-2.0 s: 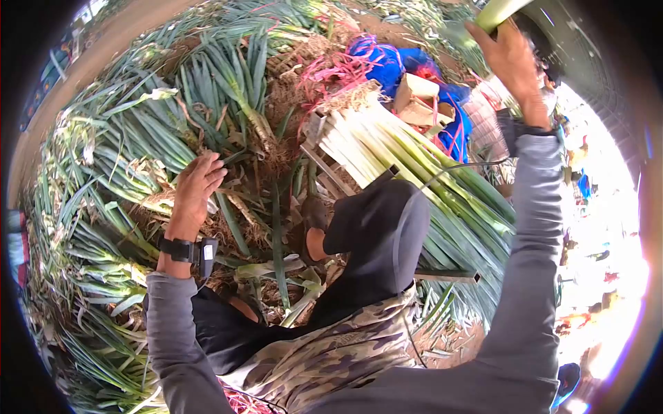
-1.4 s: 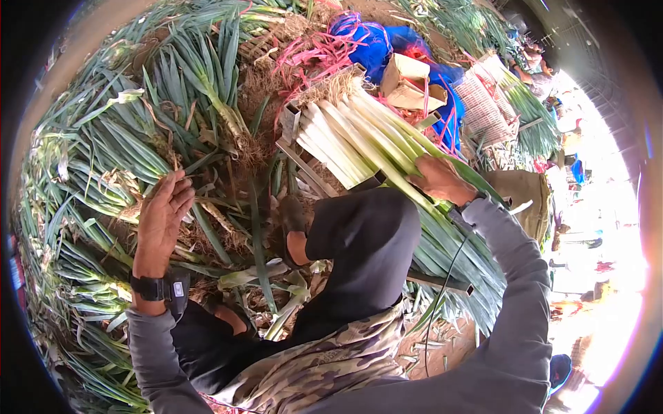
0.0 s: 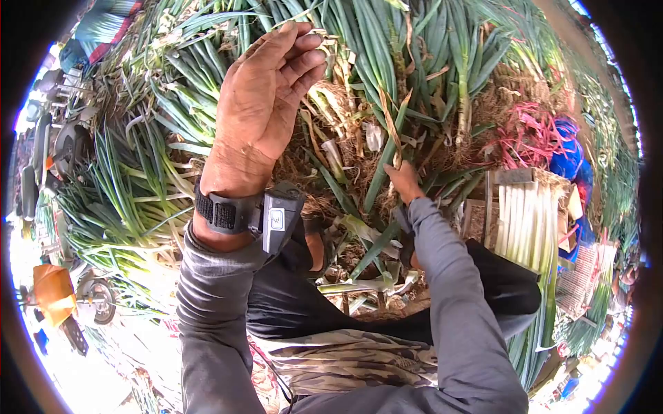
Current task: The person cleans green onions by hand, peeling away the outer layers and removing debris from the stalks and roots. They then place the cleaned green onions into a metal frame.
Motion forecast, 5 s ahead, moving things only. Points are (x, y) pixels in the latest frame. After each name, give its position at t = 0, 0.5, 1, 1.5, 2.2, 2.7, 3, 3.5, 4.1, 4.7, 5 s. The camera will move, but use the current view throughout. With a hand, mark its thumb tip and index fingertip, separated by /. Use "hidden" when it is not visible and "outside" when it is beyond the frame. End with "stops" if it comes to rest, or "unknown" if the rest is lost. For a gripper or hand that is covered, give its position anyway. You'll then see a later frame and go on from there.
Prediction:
green onion with slender stalk: (392, 119) (420, 124) (419, 116) (348, 103) (344, 97) (314, 92) (350, 100) (378, 117) (370, 103) (340, 101) (282, 61)
left hand: (284, 32)/(306, 30) (326, 27)/(314, 39) (418, 42)/(416, 37) outside outside outside (328, 2)/(333, 5) outside/(364, 5) (378, 29)/(364, 13) outside outside/(246, 4)
right hand: (386, 163)/(394, 163) (421, 185)/(406, 164) (429, 157)/(422, 121) (446, 191)/(441, 185) (402, 168)/(426, 113) (502, 203)/(499, 195) (418, 208)/(434, 174) (381, 117)/(389, 104) (457, 152)/(452, 135) (395, 222)/(398, 215) (380, 284)/(383, 269)

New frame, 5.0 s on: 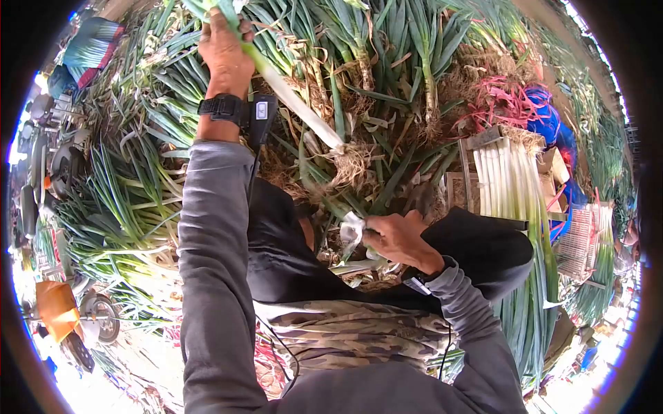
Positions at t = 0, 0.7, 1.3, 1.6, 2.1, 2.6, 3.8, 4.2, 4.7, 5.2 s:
green onion with slender stalk: (256, 57) (244, 70) (314, 73) (342, 80) (238, 54) (332, 51) hidden (620, 234) (545, 221) (531, 208)
left hand: (215, 12)/(225, 15) (204, 32)/(214, 38) (303, 8)/(310, 9) (349, 20)/(344, 21) (212, 18)/(202, 23) (291, 13)/(307, 11) (401, 127)/(393, 124) (389, 201)/(397, 192) (435, 216)/(443, 196) (415, 210)/(436, 193)
right hand: (362, 239)/(363, 227) (325, 195)/(324, 183) (379, 77)/(382, 58) (357, 51)/(356, 47) (397, 182)/(402, 178) (356, 62)/(339, 62) (638, 185)/(637, 180) (616, 234)/(622, 220) (545, 217)/(549, 221) (532, 220)/(533, 222)

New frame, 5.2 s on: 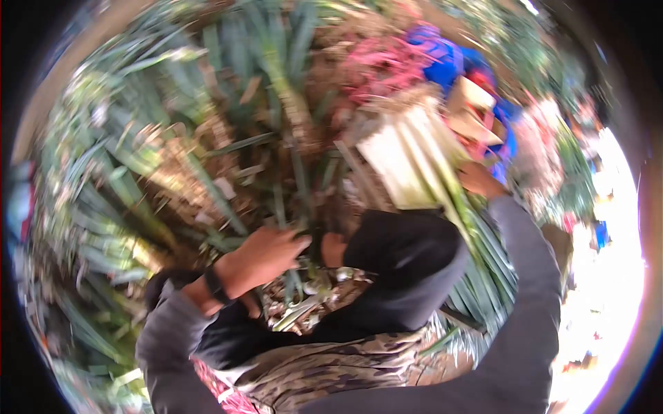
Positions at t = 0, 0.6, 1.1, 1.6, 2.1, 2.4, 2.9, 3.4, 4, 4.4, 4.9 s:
green onion with dirty stalk: (207, 114) (207, 114) (208, 111) (172, 130) (150, 221) (143, 221) stops
thick green onion with bushy roots: hidden hidden hidden hidden (163, 127) (163, 127) (184, 114) (178, 146) (163, 213) (120, 259) (106, 264)
left hand: (294, 268)/(308, 239) (250, 302)/(253, 273) (207, 285)/(216, 255) (204, 287)/(210, 260) (205, 305)/(207, 273) (192, 302)/(197, 270) (191, 264)/(201, 233) (201, 272)/(210, 240) (123, 203)/(122, 186) (94, 180)/(116, 161) (65, 210)/(74, 182)
right hand: (461, 179)/(462, 179) (229, 171)/(235, 157) (207, 141)/(225, 125) (188, 179)/(188, 171) (168, 264)/(176, 244) (190, 180)/(194, 173) (214, 134)/(223, 127) (216, 189)/(234, 181) (217, 231)/(211, 223) (232, 286)/(211, 264) (119, 233)/(119, 224)

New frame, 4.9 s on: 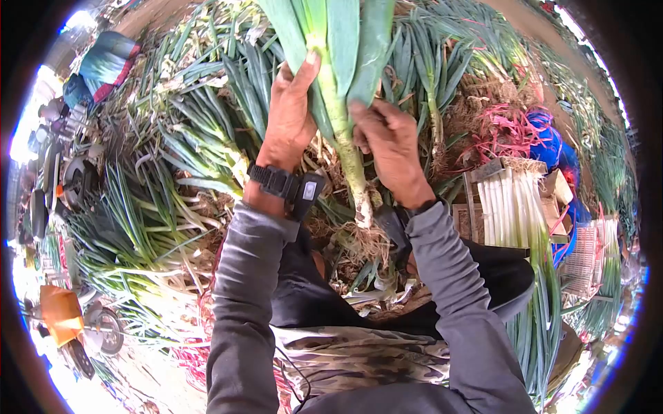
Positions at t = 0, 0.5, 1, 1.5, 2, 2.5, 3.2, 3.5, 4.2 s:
thick green onion with bushy roots: (341, 126) (322, 119) (304, 111) (318, 117) (285, 87) (261, 108) (259, 117) (312, 122) (308, 115)
left hand: (315, 56)/(320, 49) (291, 52)/(296, 42) (270, 53)/(275, 43) (310, 49)/(301, 44) (239, 57)/(269, 46) (220, 73)/(237, 65) (223, 68)/(232, 68) (283, 56)/(294, 54) (294, 60)/(297, 57)
right hand: (359, 117)/(351, 112) (347, 112)/(345, 96) (387, 220)/(388, 212) (334, 135)/(345, 97) (315, 103)/(318, 88) (374, 169)/(360, 137) (385, 244)/(387, 234) (343, 126)/(343, 109) (351, 119)/(351, 110)

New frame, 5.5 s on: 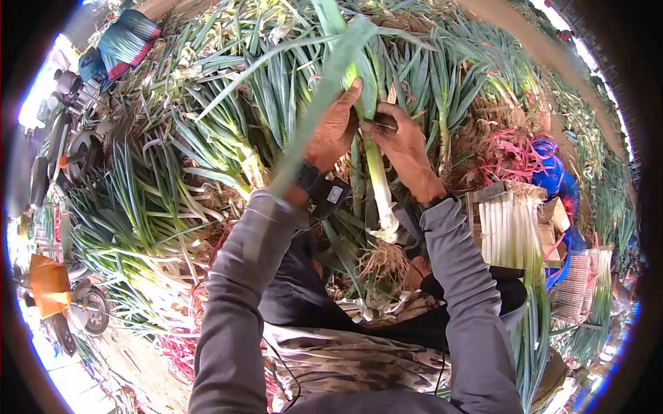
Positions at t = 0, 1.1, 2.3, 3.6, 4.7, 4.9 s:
thick green onion with bushy roots: (371, 145) (338, 127) (291, 122) (294, 114) (342, 111) (344, 116)
left hand: (358, 80)/(368, 87) (339, 76)/(329, 65) (255, 77)/(258, 84) (255, 69)/(273, 69) (308, 53)/(313, 51) (315, 55)/(318, 50)
right hand: (366, 126)/(372, 109) (406, 179)/(412, 163) (355, 225)/(368, 224) (378, 238)/(381, 231) (357, 141)/(367, 129) (357, 144)/(368, 138)

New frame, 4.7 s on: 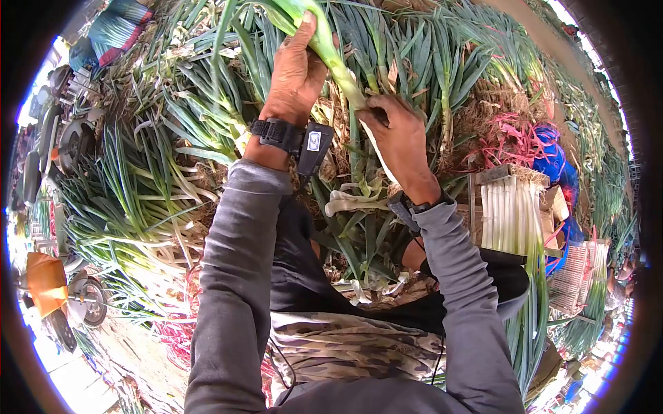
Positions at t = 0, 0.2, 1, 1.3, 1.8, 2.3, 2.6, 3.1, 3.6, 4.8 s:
thick green onion with bushy roots: (344, 81) (345, 86) (359, 91) (354, 96) (309, 93) (321, 92) (274, 88) (294, 79) (301, 99) (377, 128)
left hand: (308, 19)/(313, 18) (315, 21)/(318, 17) (344, 33)/(335, 26) (343, 30)/(333, 25) (279, 24)/(280, 30) (286, 22)/(280, 31) (231, 35)/(233, 40) (235, 28)/(255, 32) (268, 47)/(278, 55) (388, 65)/(379, 64)
right hand: (360, 114)/(371, 101) (360, 117)/(371, 111) (371, 111)/(381, 98) (362, 147)/(367, 137) (381, 229)/(385, 229) (430, 187)/(437, 190) (440, 236)/(439, 229) (365, 191)/(379, 148) (375, 236)/(373, 237) (433, 97)/(433, 97)

